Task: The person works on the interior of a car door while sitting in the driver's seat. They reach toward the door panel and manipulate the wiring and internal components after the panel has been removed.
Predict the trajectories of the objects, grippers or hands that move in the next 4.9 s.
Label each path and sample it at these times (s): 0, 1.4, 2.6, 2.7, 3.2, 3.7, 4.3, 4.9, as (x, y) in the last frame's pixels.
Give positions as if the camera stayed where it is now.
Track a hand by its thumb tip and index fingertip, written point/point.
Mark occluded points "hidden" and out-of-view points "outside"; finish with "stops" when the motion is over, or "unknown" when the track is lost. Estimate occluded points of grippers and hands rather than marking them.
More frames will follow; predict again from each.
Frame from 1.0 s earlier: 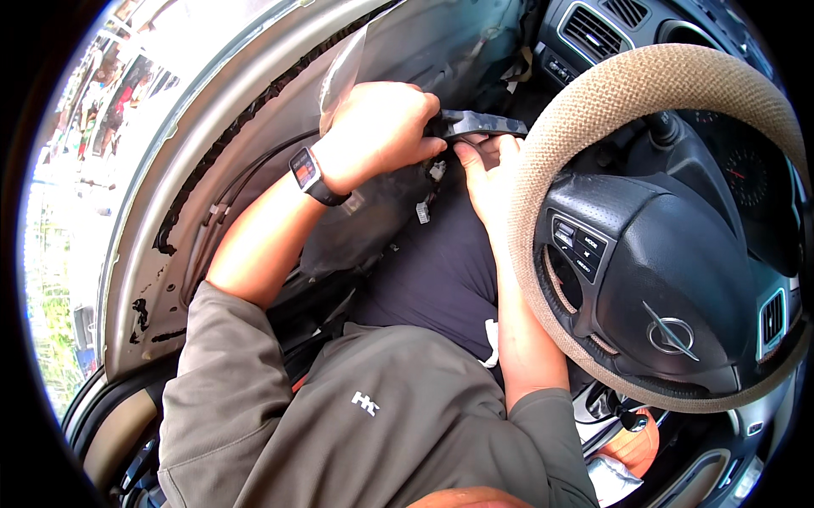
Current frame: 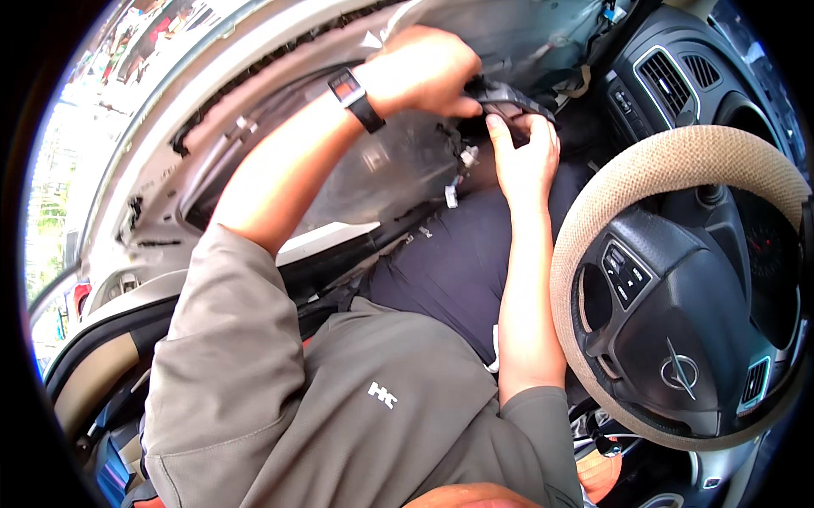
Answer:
white car door with interior panel removed: (394, 133) (412, 9) (390, 21) stops
left hand: (465, 105)/(456, 80) outside (369, 195)/(373, 182) (369, 190)/(376, 177) (356, 201)/(363, 191) (309, 110)/(318, 112) (397, 138)/(401, 133) (377, 155)/(376, 142)

